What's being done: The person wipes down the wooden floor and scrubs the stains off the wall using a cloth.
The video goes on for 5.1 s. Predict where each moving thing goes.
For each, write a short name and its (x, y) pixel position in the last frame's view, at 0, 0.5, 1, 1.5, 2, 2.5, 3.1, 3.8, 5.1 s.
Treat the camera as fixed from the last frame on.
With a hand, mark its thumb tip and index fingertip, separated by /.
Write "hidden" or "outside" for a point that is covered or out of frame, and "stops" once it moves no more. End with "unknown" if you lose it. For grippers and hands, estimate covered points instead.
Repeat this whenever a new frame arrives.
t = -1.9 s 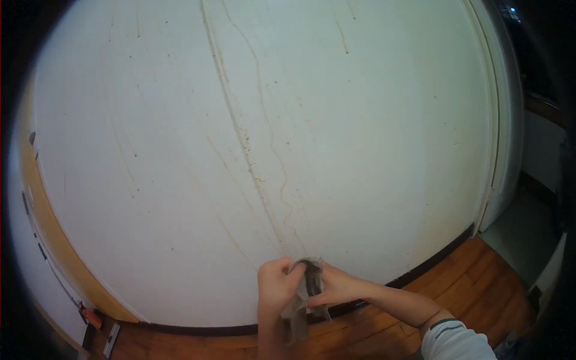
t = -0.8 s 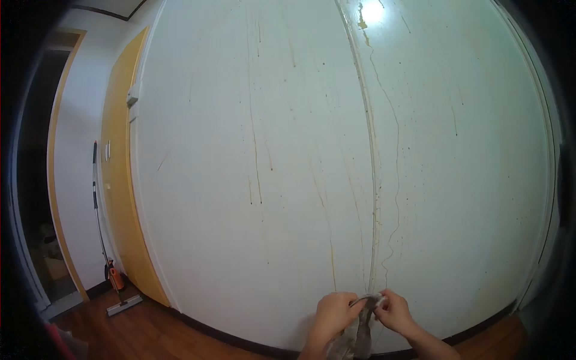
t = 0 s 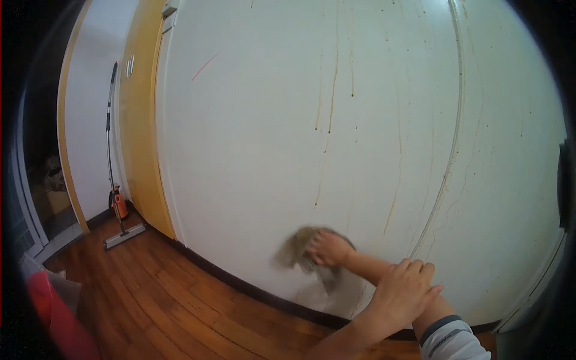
gray-beige cleaning cloth: (308, 252) (357, 289) (284, 247) (332, 248) (330, 316) (286, 301) (358, 326) (372, 299) (393, 284)
left hand: (435, 283)/(425, 270) (408, 296)/(399, 281) (407, 286)/(393, 277) (403, 290)/(401, 282) (394, 276)/(391, 273) (384, 275)/(380, 273) (429, 283)/(424, 282) (346, 230)/(342, 232) (391, 231)/(385, 235)
right hand: (316, 259)/(310, 248) (358, 277)/(353, 267) (294, 262)/(286, 245) (331, 258)/(336, 250) (340, 322)/(333, 316) (288, 310)/(277, 304) (361, 331)/(360, 322) (374, 307)/(379, 297) (390, 291)/(391, 280)

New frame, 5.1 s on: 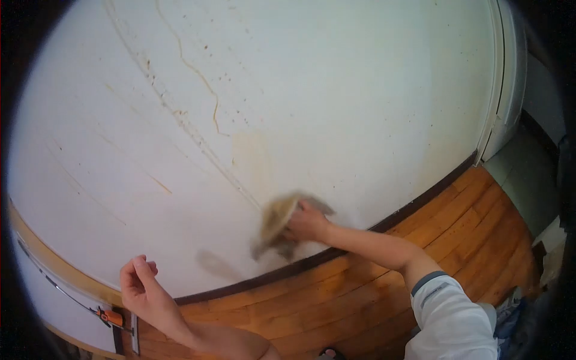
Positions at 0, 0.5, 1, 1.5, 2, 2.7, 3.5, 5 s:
gray-beige cleaning cloth: (284, 223) (355, 202) (335, 238) (362, 226) (385, 223) (456, 119) (447, 167) (378, 221)
left hand: (134, 259)/(142, 259) (163, 260)/(168, 262) (264, 269)/(259, 269) (273, 273)/(265, 270) (262, 284)/(256, 272) (310, 266)/(300, 258) (341, 260)/(327, 249) (343, 279)/(327, 263)
right hand: (285, 233)/(278, 220) (339, 214)/(341, 196) (342, 248)/(337, 241) (353, 225)/(361, 221) (379, 210)/(379, 212) (445, 103)/(434, 119) (443, 152)/(435, 156) (377, 207)/(377, 212)

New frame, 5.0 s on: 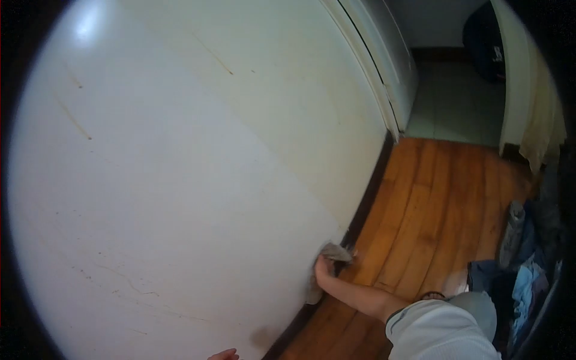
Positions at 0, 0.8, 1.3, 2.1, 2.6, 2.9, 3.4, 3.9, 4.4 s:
gray-beige cleaning cloth: (329, 263) (344, 197) (357, 221) (365, 258) (348, 277) (401, 229) (369, 340) (361, 283) outside
left hand: outside/(234, 353) (249, 345)/(243, 340) (254, 333)/(246, 330) (264, 324)/(257, 321) outside outside outside outside outside
right hand: (319, 254)/(326, 256) (329, 191)/(331, 194) (339, 217)/(346, 219) (341, 285)/(346, 268) (347, 292)/(339, 284) (387, 244)/(390, 229) (381, 349)/(367, 349) (349, 297)/(348, 284) outside

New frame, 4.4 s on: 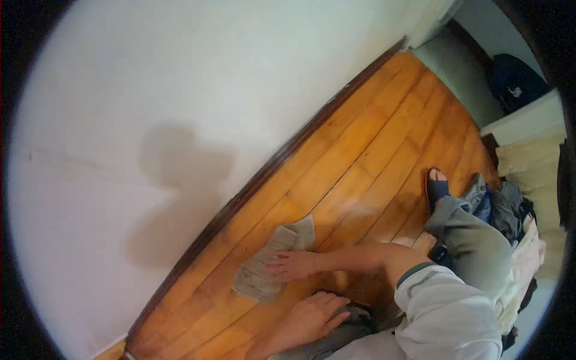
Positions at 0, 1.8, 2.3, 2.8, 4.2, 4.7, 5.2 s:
gray-beige cleaning cloth: (273, 259) hidden hidden (419, 121) hidden hidden (407, 63)

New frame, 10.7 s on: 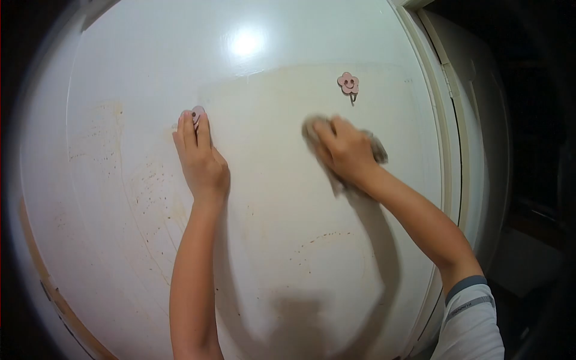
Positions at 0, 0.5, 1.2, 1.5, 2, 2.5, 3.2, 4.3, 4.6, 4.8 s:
gray-beige cleaning cloth: (342, 151) (317, 210) (303, 172) (314, 87) (332, 124) (331, 163) (411, 198) (408, 184) (401, 227) (419, 231)
right hand: (317, 142)/(315, 129) (290, 191)/(278, 180) (262, 178)/(248, 171) (269, 97)/(254, 84) (298, 130)/(280, 122) (298, 174)/(278, 170) (392, 199)/(386, 191) (390, 184)/(388, 172) (383, 229)/(379, 222) (401, 231)/(398, 223)

